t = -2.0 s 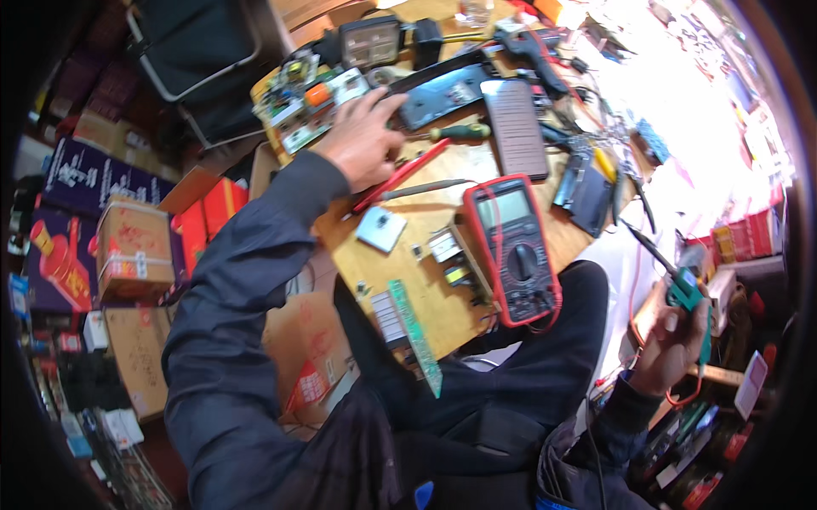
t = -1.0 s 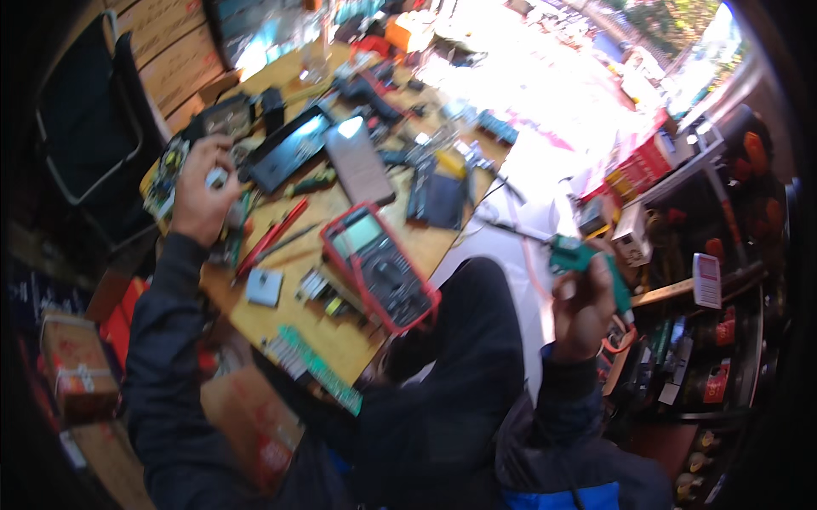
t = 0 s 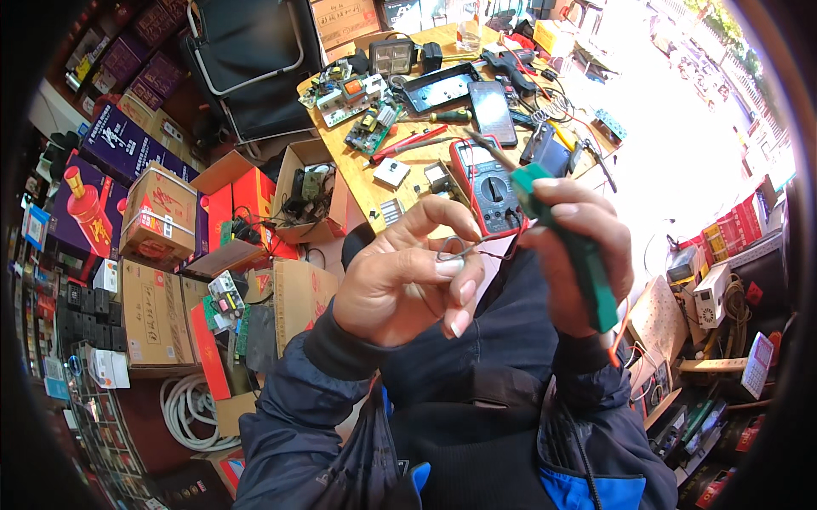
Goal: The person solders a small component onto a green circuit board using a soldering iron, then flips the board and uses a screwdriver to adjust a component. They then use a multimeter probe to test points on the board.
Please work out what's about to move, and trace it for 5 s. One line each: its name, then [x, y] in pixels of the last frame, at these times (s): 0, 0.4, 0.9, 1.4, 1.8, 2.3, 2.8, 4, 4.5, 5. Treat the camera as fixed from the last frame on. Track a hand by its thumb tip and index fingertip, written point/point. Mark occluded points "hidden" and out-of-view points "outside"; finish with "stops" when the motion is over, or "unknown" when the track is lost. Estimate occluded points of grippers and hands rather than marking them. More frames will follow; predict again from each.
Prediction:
green soldering gun: [551, 210] [529, 251] [515, 268] [491, 265] [540, 239] [525, 250] [527, 250] [514, 263] [510, 266] [507, 268]
piece of solder wire: [457, 255] [505, 297] [481, 330] [476, 315] [374, 223] [376, 195] [381, 198] [387, 190] [392, 198] [392, 203]
left hand: [440, 261]/[469, 225] [498, 306]/[517, 280] [464, 320]/[467, 294] [465, 330]/[467, 312] [367, 227]/[371, 222] [371, 204]/[370, 193] [383, 209]/[383, 176] [383, 205]/[380, 190] [388, 209]/[388, 195] [385, 213]/[387, 198]
right hand: [534, 236]/[561, 205] [521, 289]/[532, 272] [519, 311]/[530, 302] [497, 311]/[499, 291] [530, 263]/[561, 229] [513, 270]/[543, 241] [519, 273]/[547, 237] [504, 285]/[532, 253] [498, 292]/[525, 258] [497, 291]/[522, 261]

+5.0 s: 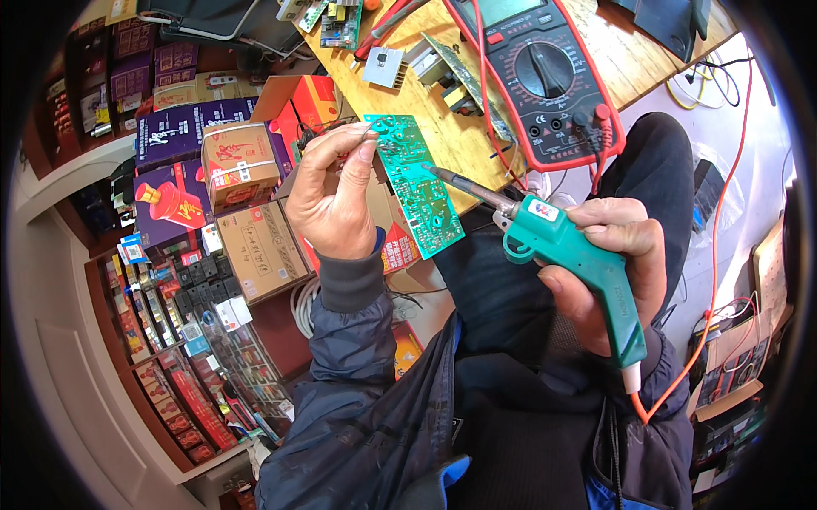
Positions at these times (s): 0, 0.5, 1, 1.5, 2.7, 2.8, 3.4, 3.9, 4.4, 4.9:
green soldering gun: [564, 242] [555, 233] [552, 230] [548, 226] [578, 232] [593, 228] [607, 226] [575, 236] [573, 237] [567, 235]
piece of solder wire: [373, 133] [380, 137] [383, 138] [386, 138] [330, 162] [329, 167] [323, 193] [355, 137] [360, 133] [329, 139]
left hand: [369, 148]/[358, 133] [379, 151]/[368, 134] [381, 152]/[371, 137] [381, 151]/[372, 136] [330, 173]/[313, 158] [332, 181]/[317, 168] [327, 206]/[316, 195] [359, 153]/[342, 138] [356, 146]/[345, 129] [328, 150]/[315, 135]
right hand: [537, 283]/[594, 235] [531, 267]/[582, 227] [534, 259]/[580, 228] [531, 258]/[577, 227] [584, 265]/[618, 229] [606, 266]/[633, 226] [621, 267]/[646, 227] [586, 262]/[612, 237] [556, 272]/[605, 235] [545, 277]/[601, 233]

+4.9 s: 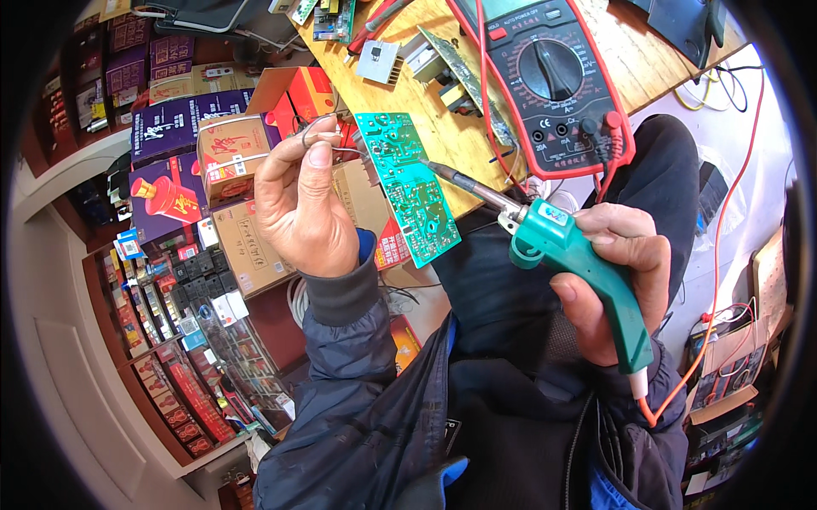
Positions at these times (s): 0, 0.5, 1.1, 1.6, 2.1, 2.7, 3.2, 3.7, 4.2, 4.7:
green soldering gun: [568, 247] [565, 247] [558, 246] [553, 243] [548, 239] [542, 240] [549, 243] [615, 236] [446, 132] [355, 153]
piece of solder wire: [319, 140] [328, 144] [370, 135] [373, 137] [374, 138] [376, 140] [366, 138] [331, 186] [396, 264] [412, 237]
left hand: [318, 151]/[304, 136] [330, 154]/[314, 138] [369, 148]/[356, 135] [369, 150]/[357, 136] [368, 149]/[358, 136] [372, 151]/[360, 139] [361, 151]/[349, 136] [321, 192]/[313, 179] [394, 267]/[388, 260] [413, 237]/[403, 230]

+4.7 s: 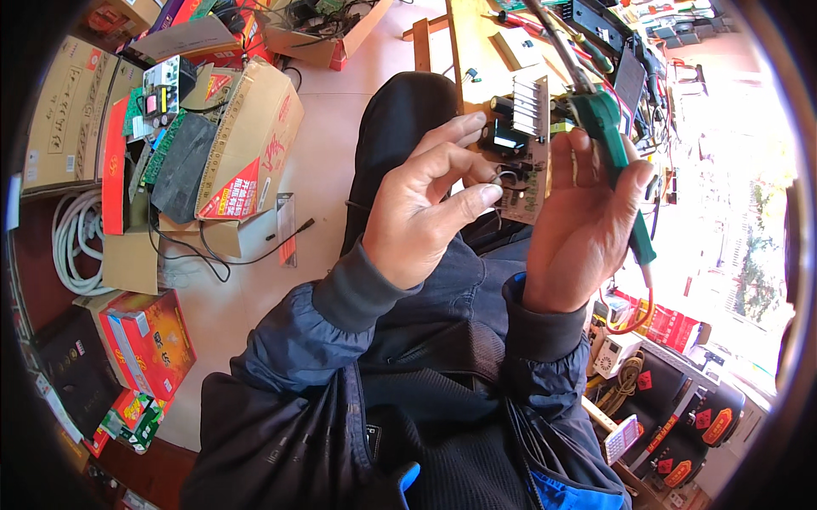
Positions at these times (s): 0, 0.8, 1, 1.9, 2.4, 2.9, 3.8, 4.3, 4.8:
green soldering gun: [603, 127] [631, 152] [634, 149] [644, 148] [639, 143] [636, 138] [631, 130] [632, 126] [629, 122]
green circuit board with heatsink: [526, 149] [545, 148] [544, 144] [549, 137] [550, 135] [547, 130] [558, 129] [560, 136] [566, 147]
left hand: [488, 194]/[489, 182] [518, 200]/[518, 188] [520, 201]/[515, 185] [528, 213]/[522, 193] [523, 201]/[523, 187] [525, 204]/[529, 185] [530, 195]/[532, 178] [530, 195]/[526, 193] [511, 201]/[518, 197]
right hand: [652, 181]/[615, 132] [666, 177]/[634, 140] [668, 172]/[635, 136] [669, 166]/[641, 132] [666, 162]/[638, 129] [665, 163]/[630, 129] [670, 160]/[635, 135] [667, 155]/[636, 134] [668, 154]/[636, 129]

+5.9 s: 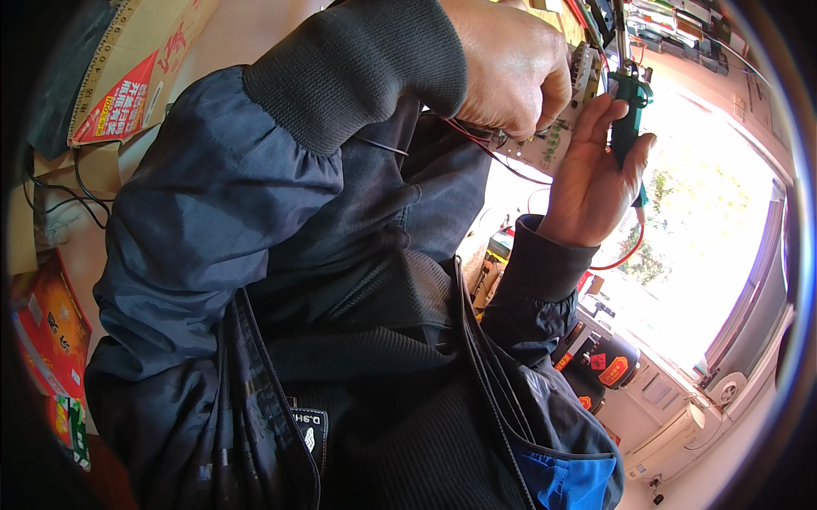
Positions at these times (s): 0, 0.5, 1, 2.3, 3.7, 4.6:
green soldering gun: [629, 102] [630, 100] hidden [621, 117] [654, 145] [636, 117]
piece of solder wire: hidden hidden hidden hidden [604, 167] [592, 181]
green circuit board with heatsink: [571, 102] [572, 101] [568, 103] [545, 103] [546, 106] [526, 69]
left hand: [528, 108]/[534, 122] [522, 114]/[531, 120] [520, 107]/[530, 118] [512, 98]/[516, 89] [591, 165]/[601, 156] [589, 172]/[604, 161]

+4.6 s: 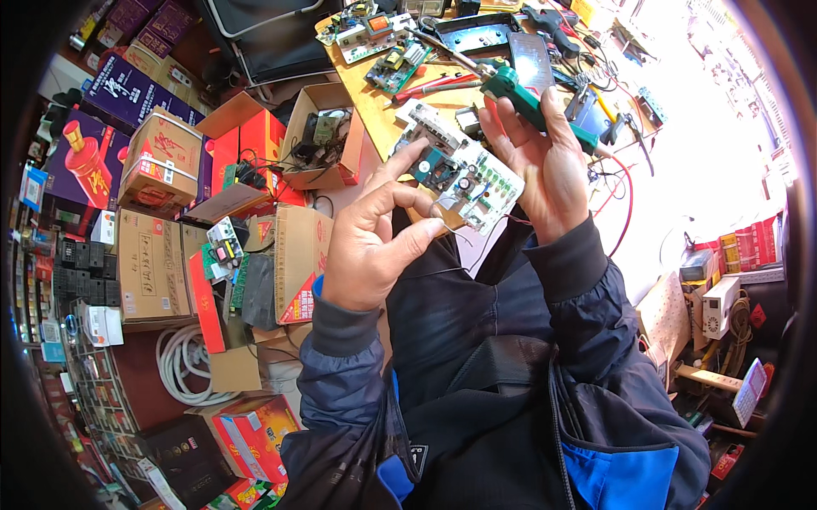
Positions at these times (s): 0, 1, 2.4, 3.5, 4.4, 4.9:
green soldering gun: [526, 99] [532, 69] [510, 126] [614, 172] [630, 183] hidden
piece of solder wire: [446, 226] [434, 196] [420, 212] [391, 143] stops
green circuit board with heatsink: [457, 168] [464, 138] [445, 178] [450, 173] stops
left hand: [434, 226]/[431, 213] [425, 200]/[423, 178] [416, 222]/[417, 212] [385, 138]/[385, 139] [426, 208]/[423, 198] [422, 210]/[418, 205]
right hand: [551, 98]/[520, 95] [561, 64]/[524, 56] [544, 129]/[520, 122] [651, 192]/[620, 166] [665, 206]/[636, 181] unknown

